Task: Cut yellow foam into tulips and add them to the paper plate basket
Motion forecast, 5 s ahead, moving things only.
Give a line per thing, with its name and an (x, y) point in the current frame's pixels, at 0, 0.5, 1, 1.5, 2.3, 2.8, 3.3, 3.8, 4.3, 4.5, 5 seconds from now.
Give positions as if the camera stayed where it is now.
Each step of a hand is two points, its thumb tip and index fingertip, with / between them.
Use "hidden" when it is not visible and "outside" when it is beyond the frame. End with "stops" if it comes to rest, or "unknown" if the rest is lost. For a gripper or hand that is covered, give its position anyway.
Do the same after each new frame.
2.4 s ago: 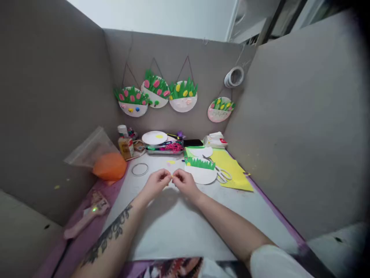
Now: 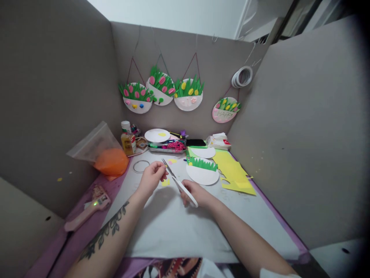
small folded yellow foam piece: (166, 171) (167, 171) (167, 171) (167, 171) (166, 171) (165, 169) (161, 167) stops

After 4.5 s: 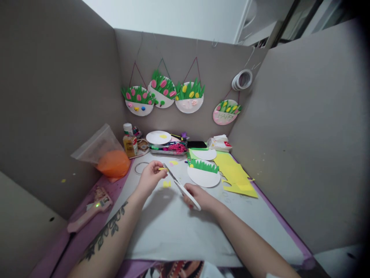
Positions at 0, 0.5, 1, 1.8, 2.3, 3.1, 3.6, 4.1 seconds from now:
white-handled scissors: (183, 188) (184, 186) (190, 175) (188, 180) (177, 187) stops
small folded yellow foam piece: (163, 168) (163, 169) (177, 179) (180, 182) (166, 169) stops
left hand: (168, 170)/(163, 167) (167, 171)/(163, 167) (175, 178)/(176, 175) (181, 180)/(180, 184) (164, 166)/(163, 171) stops
right hand: (187, 202)/(186, 197) (186, 197)/(189, 194) (184, 183)/(187, 181) (180, 185)/(188, 182) (175, 200)/(178, 196) (174, 204)/(178, 199) stops

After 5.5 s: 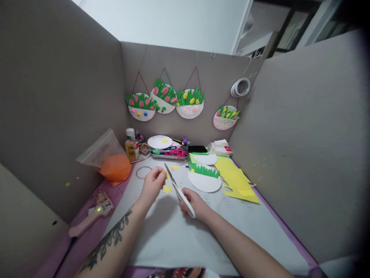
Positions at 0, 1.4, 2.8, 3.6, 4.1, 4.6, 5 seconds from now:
white-handled scissors: (180, 192) (233, 175) stops
small folded yellow foam piece: (168, 175) (174, 179) (177, 181) (177, 180) (177, 181) (177, 180) (179, 179)
left hand: (166, 173)/(166, 177) (175, 183)/(174, 183) (175, 182)/(174, 184) (176, 181)/(173, 179) (177, 184)/(176, 176) (177, 183)/(175, 175) (178, 182)/(177, 183)
right hand: (183, 208)/(183, 201) (207, 174)/(205, 171) (181, 176)/(181, 178) (178, 180)/(180, 175) stops

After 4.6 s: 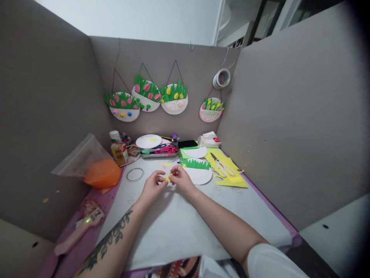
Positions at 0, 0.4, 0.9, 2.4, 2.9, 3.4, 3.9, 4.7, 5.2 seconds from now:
small folded yellow foam piece: (168, 179) (170, 177) (168, 179) (168, 179) (165, 186) (166, 179) stops
left hand: (168, 181)/(165, 174) (168, 180)/(168, 182) (166, 180)/(166, 184) (168, 179)/(169, 180) (167, 184)/(166, 186) (163, 177)/(162, 180) (164, 176)/(165, 179) (167, 179)/(166, 181) (167, 179)/(167, 182)
right hand: (170, 177)/(172, 172) (170, 178)/(172, 174) (174, 172)/(176, 170) (171, 178)/(170, 180) (170, 190)/(164, 192) (166, 184)/(167, 183) (169, 179)/(171, 183) stops

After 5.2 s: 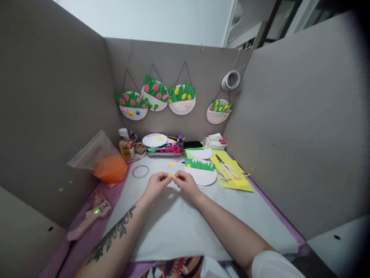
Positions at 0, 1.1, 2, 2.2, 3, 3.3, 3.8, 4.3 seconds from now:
white-handled scissors: (226, 168) (226, 168) (228, 166) (227, 158) (171, 185) stops
small folded yellow foam piece: (171, 176) (171, 177) (162, 170) (159, 168) (152, 165) stops
left hand: (172, 177)/(172, 180) (174, 178)/(172, 182) (165, 170)/(164, 174) (161, 169)/(162, 170) (154, 165)/(154, 168) stops
right hand: (174, 178)/(177, 182) (173, 180)/(175, 184) (227, 169)/(232, 171) (224, 161)/(223, 163) (173, 198)/(175, 195) (174, 197)/(174, 195) (171, 196)/(172, 195) (170, 196)/(170, 195)

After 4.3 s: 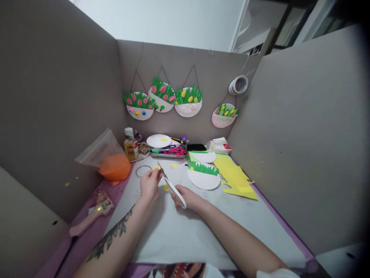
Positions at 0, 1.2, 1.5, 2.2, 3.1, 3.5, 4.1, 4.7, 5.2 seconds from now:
white-handled scissors: (172, 186) (174, 186) (176, 187) (180, 187) (185, 182) (221, 161) (231, 174) stops
small folded yellow foam piece: (157, 168) (158, 167) (159, 167) (160, 168) (160, 171) (158, 168) (170, 177) (176, 184) (177, 189)
left hand: (159, 168)/(159, 170) (161, 167)/(161, 169) (161, 167)/(161, 169) (163, 168)/(163, 169) (164, 171)/(161, 173) (161, 168)/(159, 170) (171, 176)/(168, 180) (177, 185)/(176, 187) (146, 176)/(147, 173)
right hand: (173, 197)/(173, 197) (177, 201)/(177, 197) (181, 201)/(179, 197) (183, 199)/(183, 198) (185, 191)/(187, 190) (220, 168)/(224, 169) (213, 170)/(211, 167) (180, 187)/(175, 186) (181, 183)/(179, 185)

